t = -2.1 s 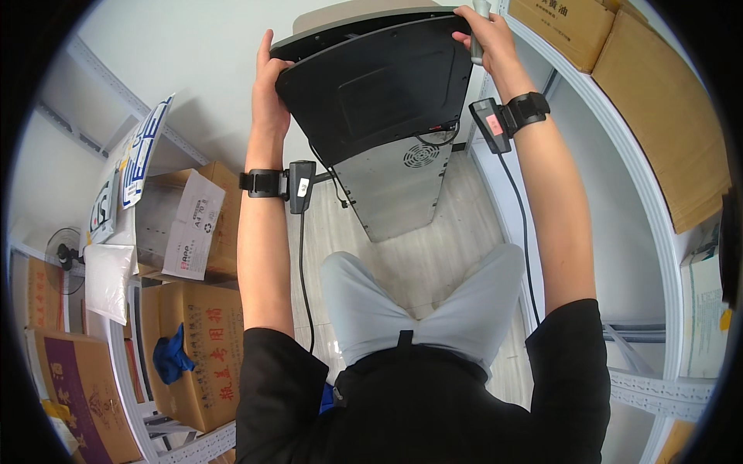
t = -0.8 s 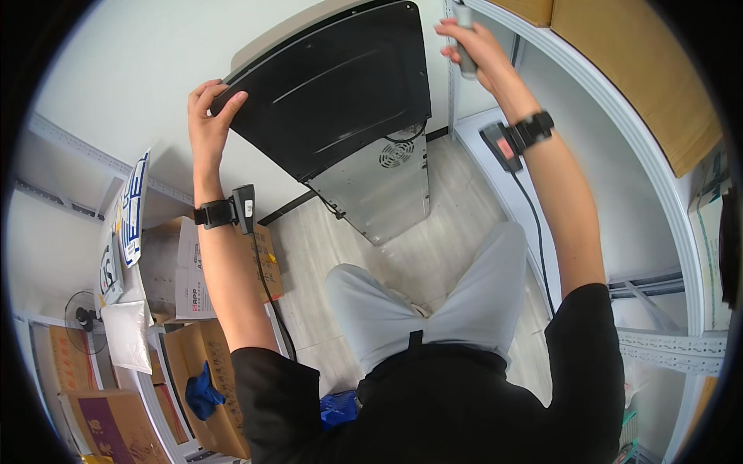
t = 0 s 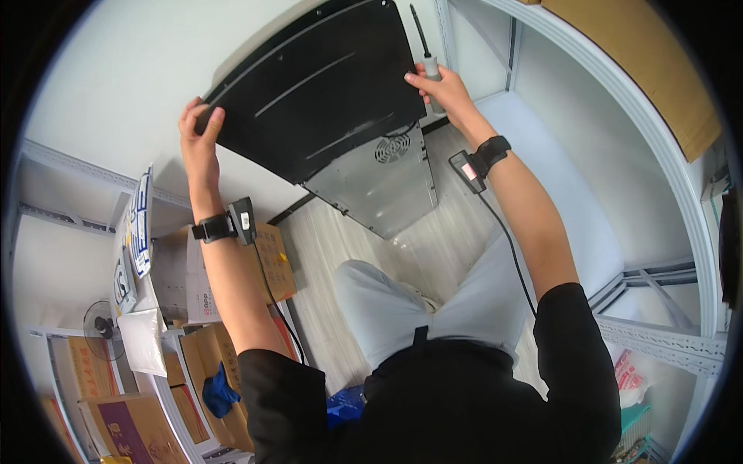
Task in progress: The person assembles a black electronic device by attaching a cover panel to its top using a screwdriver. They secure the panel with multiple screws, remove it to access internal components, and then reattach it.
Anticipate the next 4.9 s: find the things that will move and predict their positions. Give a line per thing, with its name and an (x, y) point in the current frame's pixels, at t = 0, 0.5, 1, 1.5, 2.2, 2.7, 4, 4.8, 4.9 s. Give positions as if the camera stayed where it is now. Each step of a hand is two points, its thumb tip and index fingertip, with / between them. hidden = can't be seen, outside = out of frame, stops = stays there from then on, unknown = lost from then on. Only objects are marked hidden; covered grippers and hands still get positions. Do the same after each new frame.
black cover panel: (322, 90) (308, 134) (330, 131) (467, 80) (414, 194) (400, 211) (420, 199) (447, 218) (446, 217)
gray-handled screwdriver: (431, 67) (452, 126) (471, 110) (576, 126) (518, 169) (494, 178) (470, 182) (488, 222) (486, 224)
left hand: (217, 111)/(210, 106) (203, 111)/(196, 102) (205, 104)/(201, 92) (293, 113)/(281, 98) (354, 227)/(360, 209) (346, 241)/(347, 226) (389, 229)/(386, 231) (430, 219)/(428, 217) (432, 218)/(429, 218)
right hand: (407, 77)/(413, 74) (426, 95)/(430, 93) (446, 100)/(450, 99) (558, 123)/(560, 121) (501, 179)/(505, 176) (482, 194)/(488, 193) (466, 184)/(465, 192) (477, 225)/(477, 227) (477, 227)/(476, 229)

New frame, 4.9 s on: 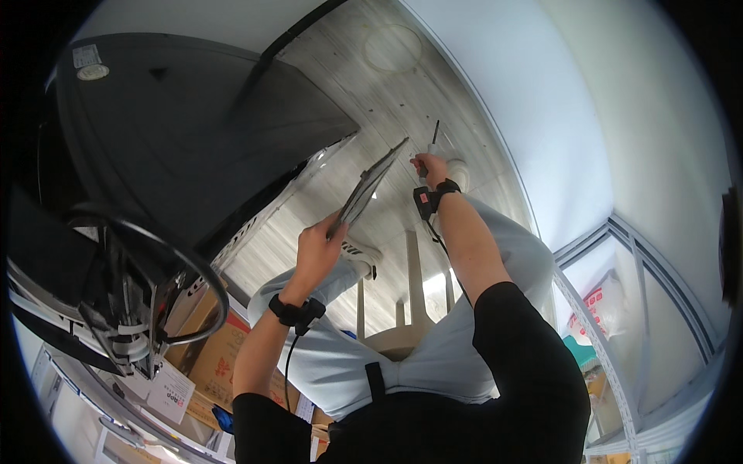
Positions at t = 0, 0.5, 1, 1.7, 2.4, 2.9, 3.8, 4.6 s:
black cover panel: (368, 186) (387, 216) (539, 209) (523, 117) (465, 412) stops
gray-handled screwdriver: (431, 151) (451, 142) (568, 175) (534, 167) (573, 76) (131, 23) (114, 45) (80, 58)
black device top housing: (64, 302) (64, 302) (64, 302) (64, 302) (64, 302) (46, 265) (50, 221) (34, 277)
left hand: (345, 224)/(341, 219) (356, 238)/(365, 212) (437, 249)/(460, 215) (400, 210)/(404, 173) (333, 383)/(339, 383) (96, 314)/(94, 298) (78, 265)/(88, 251) (71, 308)/(82, 303)
right hand: (416, 157)/(416, 159) (440, 124)/(431, 137) (554, 170)/(553, 170) (523, 158)/(525, 161) (540, 79)/(537, 64) (95, 98)/(148, 40) (108, 101)/(144, 64) (73, 130)/(118, 76)

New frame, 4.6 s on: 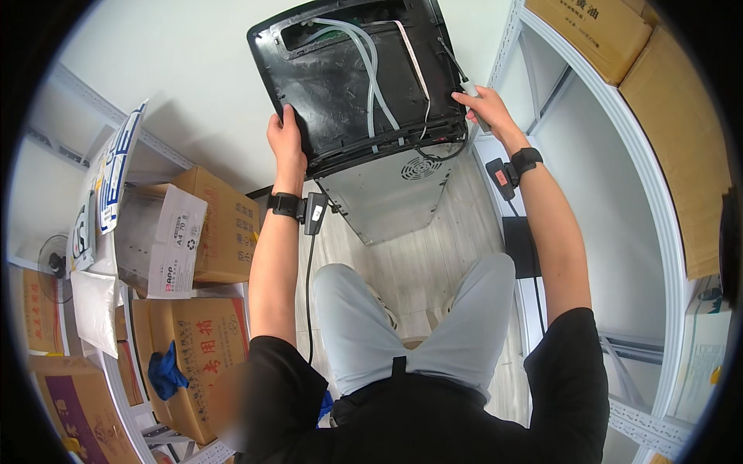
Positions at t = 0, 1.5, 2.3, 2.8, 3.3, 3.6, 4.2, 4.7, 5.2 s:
gray-handled screwdriver: (469, 89) (479, 110) (340, 35) (387, 48) (439, 142) (440, 210) (462, 177) (407, 189) (472, 126)
pair of translucent hoses: (370, 64) (370, 64) (384, 106) (394, 67) (406, 125) (425, 150) (428, 128) (396, 147) (349, 57)
left hand: (288, 106)/(294, 116) (288, 115)/(294, 125) (294, 120)/(298, 125) (292, 120)/(297, 129) (292, 121)/(297, 122) (292, 120)/(297, 119) (290, 112)/(293, 121) stops
right hand: (453, 95)/(460, 101) (461, 108)/(466, 112) (349, 46)/(347, 22) (393, 59)/(387, 32) (435, 145)/(433, 122) (442, 199)/(439, 187) (449, 168)/(449, 151) (408, 179)/(387, 160) (451, 124)/(453, 118)

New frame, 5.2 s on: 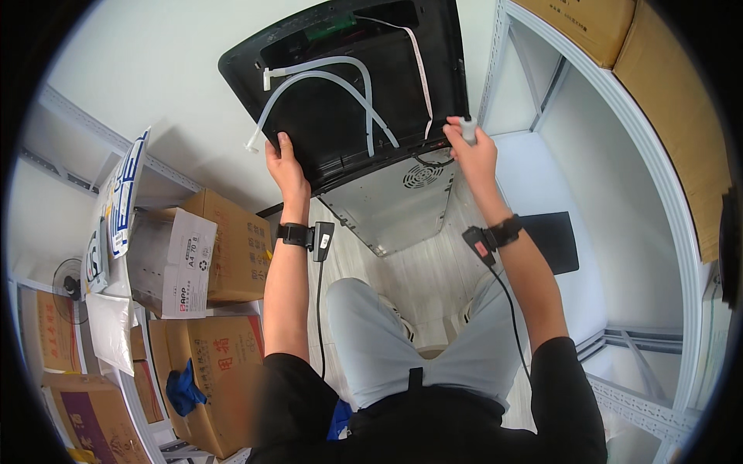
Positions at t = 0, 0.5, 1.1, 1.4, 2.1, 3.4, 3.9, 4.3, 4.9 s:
gray-handled screwdriver: (468, 128) (460, 109) (491, 108) (477, 105) (467, 86) (486, 160) (474, 144) (485, 172) (473, 217)
black device top housing: (351, 87) (345, 90) (347, 93) (348, 94) (352, 97) (361, 111) stops
black power cord: hidden hidden hidden hidden (335, 214) (335, 214) (335, 214) (335, 214) (321, 200)
left hand: (282, 132)/(285, 128) (280, 135)/(282, 129) (281, 133)/(283, 128) (280, 132)/(286, 130) (283, 121)/(288, 120) (307, 160)/(289, 156) (318, 171)/(301, 171) (315, 172)/(301, 169) (341, 191)/(321, 184)
right hand: (447, 128)/(449, 122) (441, 111)/(448, 114) (464, 102)/(469, 96) (458, 110)/(463, 110) (449, 94)/(454, 93) (467, 161)/(467, 160) (452, 149)/(459, 147) (470, 176)/(478, 170) (467, 235)/(470, 212)

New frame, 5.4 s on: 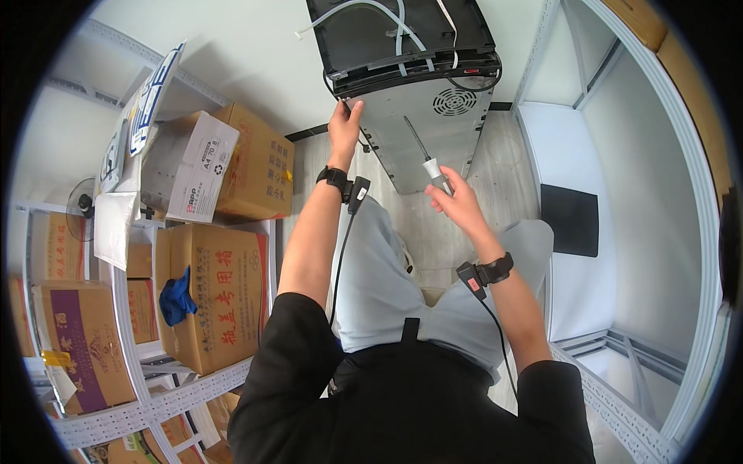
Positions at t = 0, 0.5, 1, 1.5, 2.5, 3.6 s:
gray-handled screwdriver: (432, 168) (453, 160) (474, 166) (490, 174) (382, 163) (381, 163)
black power cord: (345, 109) (338, 100) (342, 111) (343, 113) (302, 94) (302, 94)
left hand: (361, 102)/(354, 102) (366, 111)/(357, 103) (368, 129)/(356, 118) (378, 142)/(361, 134) (362, 126)/(359, 116) (365, 121)/(360, 114)
right hand: (428, 187)/(433, 170) (448, 178)/(455, 163) (473, 180)/(469, 169) (491, 185)/(486, 182) (383, 173)/(384, 173) (376, 176)/(384, 170)

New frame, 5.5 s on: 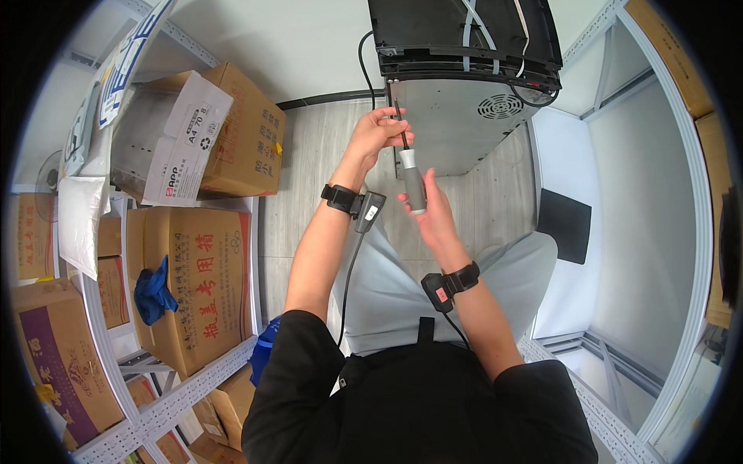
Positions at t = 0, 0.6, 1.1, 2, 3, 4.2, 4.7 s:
gray-handled screwdriver: (409, 159) (416, 169) (416, 173) (434, 176) (490, 193) (455, 191) (424, 174)
left hand: (402, 123)/(401, 113) (392, 112)/(403, 112) (383, 123)/(394, 124) (392, 159)/(399, 159) (435, 211)/(437, 213) (428, 153)/(438, 152) (411, 133)/(421, 127)
right hand: (429, 170)/(409, 173) (421, 184)/(422, 179) (415, 190)/(427, 181) (444, 189)/(439, 189) (499, 204)/(490, 207) (469, 202)/(459, 204) (439, 190)/(423, 189)

